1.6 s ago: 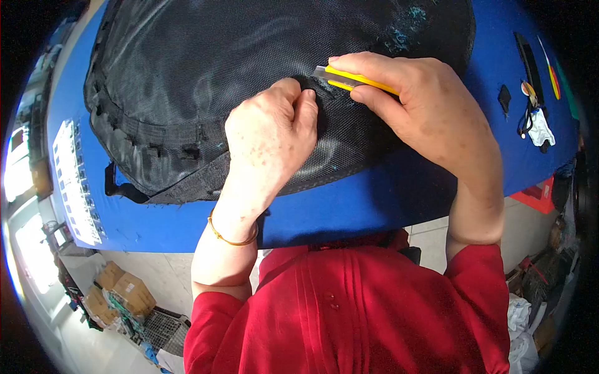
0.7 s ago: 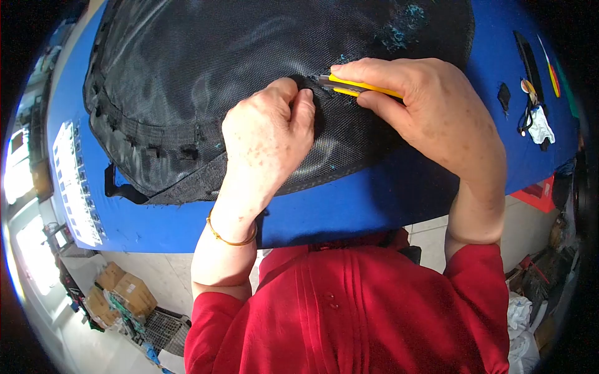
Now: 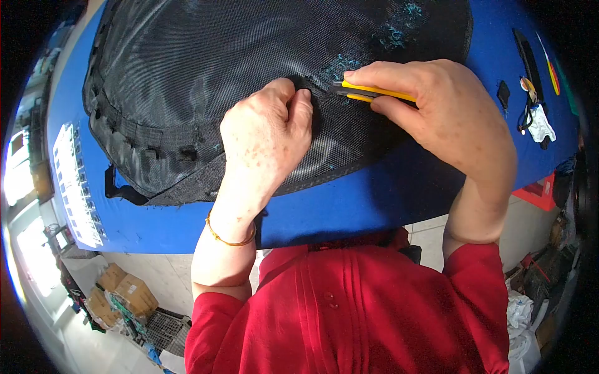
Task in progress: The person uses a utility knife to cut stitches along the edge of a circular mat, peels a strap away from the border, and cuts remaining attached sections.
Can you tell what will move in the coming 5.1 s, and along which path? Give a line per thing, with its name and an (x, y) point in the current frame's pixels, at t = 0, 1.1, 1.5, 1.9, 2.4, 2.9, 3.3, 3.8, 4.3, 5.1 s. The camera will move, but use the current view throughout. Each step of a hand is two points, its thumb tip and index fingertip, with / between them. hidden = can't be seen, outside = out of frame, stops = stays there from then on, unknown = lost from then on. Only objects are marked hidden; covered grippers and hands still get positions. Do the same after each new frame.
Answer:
yellow utility knife: (374, 92) (364, 83) (362, 85) (367, 89) (368, 90) (385, 96) (381, 41) (353, 53) (368, 10) (417, 2)
right hand: (383, 101)/(361, 78) (369, 94)/(347, 68) (366, 93)/(344, 68) (370, 97)/(347, 72) (372, 98)/(351, 74) (390, 103)/(369, 82) (376, 43)/(365, 15) (345, 34)/(313, 30) (352, 38)/outside outside

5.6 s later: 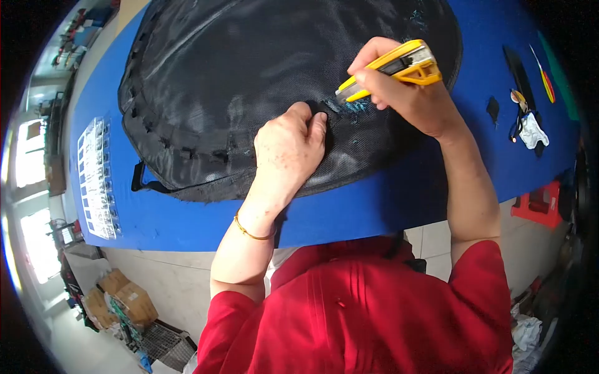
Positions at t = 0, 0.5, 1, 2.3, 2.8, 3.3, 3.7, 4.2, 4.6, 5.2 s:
yellow utility knife: (391, 67) (381, 76) (373, 77) (381, 80) (380, 83) (383, 84) (387, 85) (377, 78) stops
right hand: (361, 81)/(358, 80) (350, 100)/(353, 92) (347, 99)/(344, 88) (352, 97)/(351, 89) (349, 102)/(355, 90) (354, 105)/(360, 95) (363, 103)/(362, 98) (348, 95)/(344, 87) (343, 98)/(338, 96) (345, 91)/(344, 83)

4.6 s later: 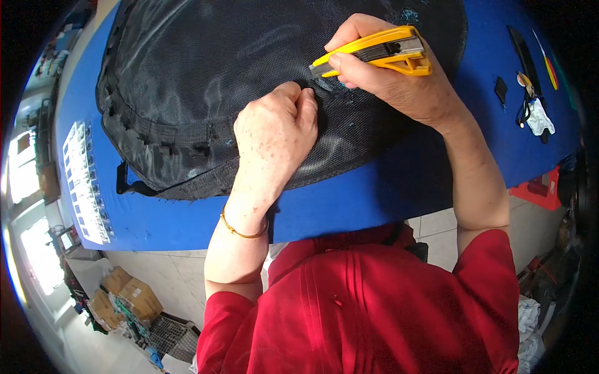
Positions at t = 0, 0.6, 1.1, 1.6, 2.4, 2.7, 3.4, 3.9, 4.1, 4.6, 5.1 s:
yellow utility knife: (374, 52) (377, 52) (375, 54) (378, 52) (386, 53) (383, 55) (391, 57) (385, 53) (385, 53) (391, 57) (379, 54)
left hand: (310, 92)/(299, 110) (311, 92)/(299, 110) (311, 92)/(299, 110) (311, 92)/(299, 110) (311, 91)/(299, 111) (310, 92)/(298, 112) (319, 94)/(298, 114) (321, 101)/(297, 112) (320, 101)/(296, 112) unknown
right hand: (339, 74)/(333, 72) (341, 66)/(340, 57) (339, 70)/(339, 59) (343, 75)/(340, 63) (349, 75)/(350, 67) (349, 77)/(348, 68) (355, 82)/(355, 75) (351, 77)/(345, 67) (350, 78)/(346, 69) (357, 81)/(356, 74) (343, 72)/(340, 64)

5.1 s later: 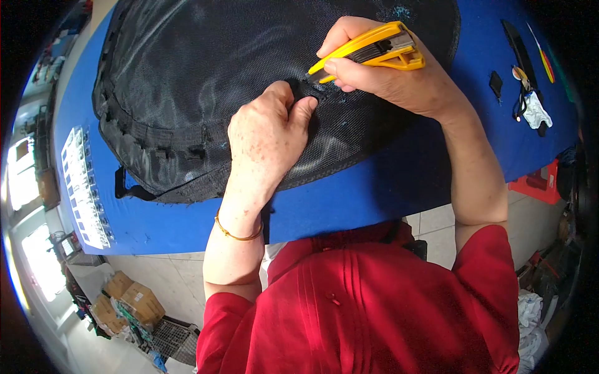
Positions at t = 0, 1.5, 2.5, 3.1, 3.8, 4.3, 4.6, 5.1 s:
yellow utility knife: (369, 51) (368, 53) (364, 57) (375, 53) (379, 47) (366, 42) (342, 57) (343, 55)
black webbing strap: (206, 186) (205, 186) (205, 186) (206, 186) (206, 186) (205, 188) (204, 193) (238, 186)
left hand: (313, 100)/(290, 112) (303, 97)/(293, 111) (302, 97)/(293, 112) (302, 96)/(291, 112) (302, 96)/(290, 113) (303, 95)/(291, 111) (305, 110)/(284, 118) (228, 217)/(217, 224)
right hand: (333, 71)/(329, 63) (332, 75)/(328, 65) (330, 73)/(329, 63) (341, 79)/(341, 68) (343, 68)/(342, 62) (332, 29)/(339, 15) (329, 50)/(315, 36) (328, 54)/(312, 39)

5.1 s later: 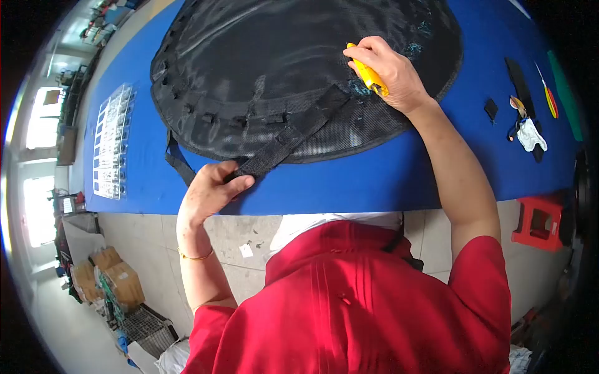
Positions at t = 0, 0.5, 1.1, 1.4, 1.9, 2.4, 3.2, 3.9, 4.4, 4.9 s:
yellow utility knife: (367, 71) (368, 71) (369, 69) (370, 68) (370, 64) (371, 62) (371, 66) (344, 93) stops
black webbing strap: (267, 157) (234, 128) (235, 124) (241, 125) (243, 113) (242, 115) (222, 109) (222, 109) (265, 112) (237, 118)
left hand: (251, 180)/(239, 186) (146, 171)/(140, 165) (150, 117)/(155, 139) (172, 109)/(169, 129) (145, 111)/(144, 108) (147, 87)/(153, 90) (312, 94)/(311, 89) (305, 105)/(297, 102) (255, 110)/(247, 107) (166, 98)/(161, 104)
right hand: (356, 69)/(347, 55) (355, 68)/(348, 53) (355, 66)/(349, 50) (357, 64)/(350, 48) (357, 62)/(350, 47) (358, 62)/(351, 45) (357, 65)/(351, 47) (343, 92)/(323, 79) stops

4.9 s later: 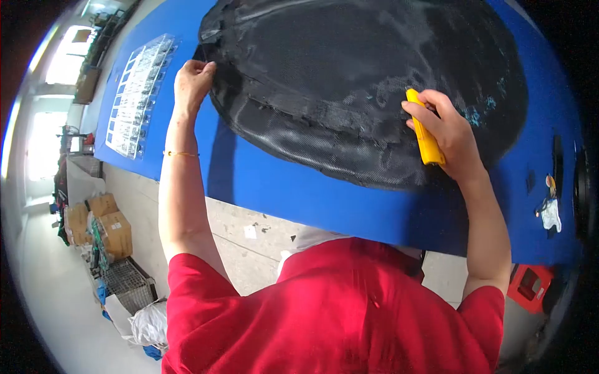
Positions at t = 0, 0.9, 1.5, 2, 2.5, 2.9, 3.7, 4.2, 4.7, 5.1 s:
black webbing strap: (290, 105) (286, 106) (287, 109) (286, 108) (290, 110) (291, 104) (286, 98) (278, 101) (275, 96) (276, 107)
left hand: (215, 62)/(207, 66) (210, 39)/(209, 40) (217, 42)/(208, 40) (206, 43)/(210, 39) (217, 49)/(209, 49) (213, 51)/(217, 32) (216, 72)/(229, 51) (216, 98)/(224, 90) (223, 108)/(240, 87) (204, 130)/(208, 125)

